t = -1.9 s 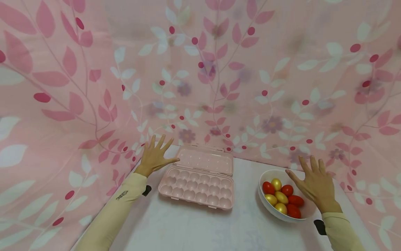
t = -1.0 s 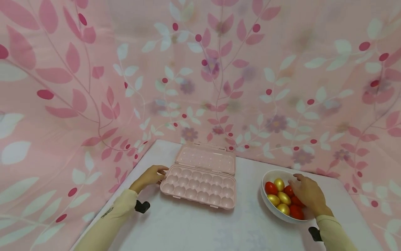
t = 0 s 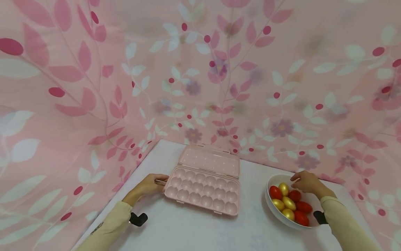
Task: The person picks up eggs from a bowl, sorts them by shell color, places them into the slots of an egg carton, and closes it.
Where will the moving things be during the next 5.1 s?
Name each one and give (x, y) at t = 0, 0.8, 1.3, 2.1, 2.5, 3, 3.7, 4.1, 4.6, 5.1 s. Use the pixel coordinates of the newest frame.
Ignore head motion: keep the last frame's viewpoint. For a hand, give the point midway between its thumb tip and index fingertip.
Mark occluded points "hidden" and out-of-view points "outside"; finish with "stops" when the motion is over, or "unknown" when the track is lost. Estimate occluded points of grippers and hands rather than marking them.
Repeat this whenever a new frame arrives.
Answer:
golden egg: (283, 189) (283, 189) (283, 188) (279, 176) (256, 169) (225, 166) (190, 169) (183, 168) (180, 171) (180, 173)
right hand: (292, 185) (284, 187) (281, 189) (277, 175) (254, 167) (223, 166) (187, 169) (181, 170) (177, 172) (184, 171)

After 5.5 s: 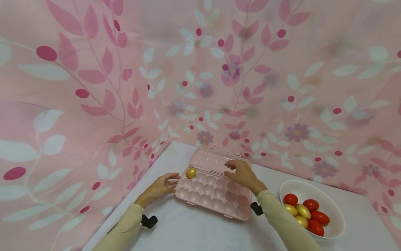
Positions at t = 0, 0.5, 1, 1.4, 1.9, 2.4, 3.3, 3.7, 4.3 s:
golden egg: (303, 211) (303, 211) (303, 211) (303, 211) (303, 211) (303, 208) (278, 178) (255, 171) (227, 169)
right hand: (223, 171) (269, 178) (295, 196) (300, 207) (299, 210) (300, 207) (275, 177) (252, 171) (224, 170)

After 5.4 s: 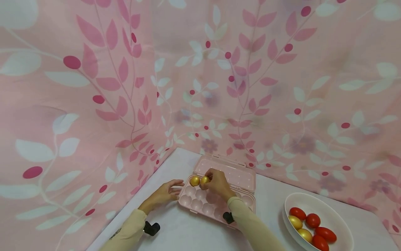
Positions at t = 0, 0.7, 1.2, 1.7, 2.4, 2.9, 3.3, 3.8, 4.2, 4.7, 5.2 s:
golden egg: (295, 222) (295, 222) (295, 222) (295, 222) (293, 219) (293, 218) (294, 210) (282, 190) (264, 183) (243, 181) (226, 184)
right hand: (202, 183) (210, 183) (251, 178) (286, 199) (291, 222) (290, 220) (292, 214) (279, 192) (261, 183) (240, 182) (223, 185)

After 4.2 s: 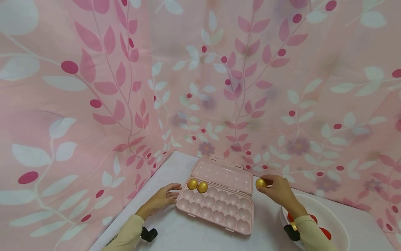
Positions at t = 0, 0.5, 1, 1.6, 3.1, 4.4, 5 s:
golden egg: (261, 184) (241, 183) (223, 186) (214, 187) (212, 191) stops
right hand: (258, 184) (238, 184) (221, 187) (212, 189) (220, 190) (285, 214) (292, 227)

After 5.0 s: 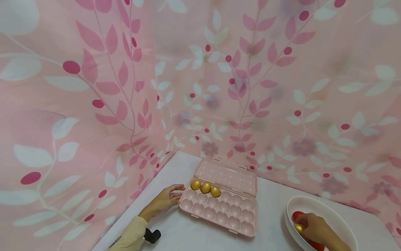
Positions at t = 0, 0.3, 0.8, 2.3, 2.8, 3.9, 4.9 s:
golden egg: (300, 228) (300, 228) (300, 224) (263, 194) (246, 191) (229, 194) (227, 196)
right hand: (297, 231) (296, 230) (296, 227) (260, 193) (243, 191) (226, 195) (236, 191)

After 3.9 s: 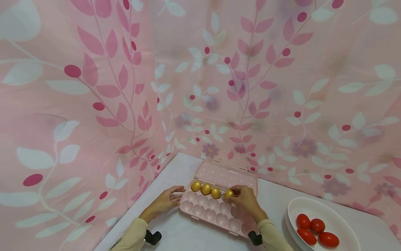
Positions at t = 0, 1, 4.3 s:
red egg: (328, 239) (328, 239) (313, 210)
right hand: (226, 196) (236, 192) (305, 206)

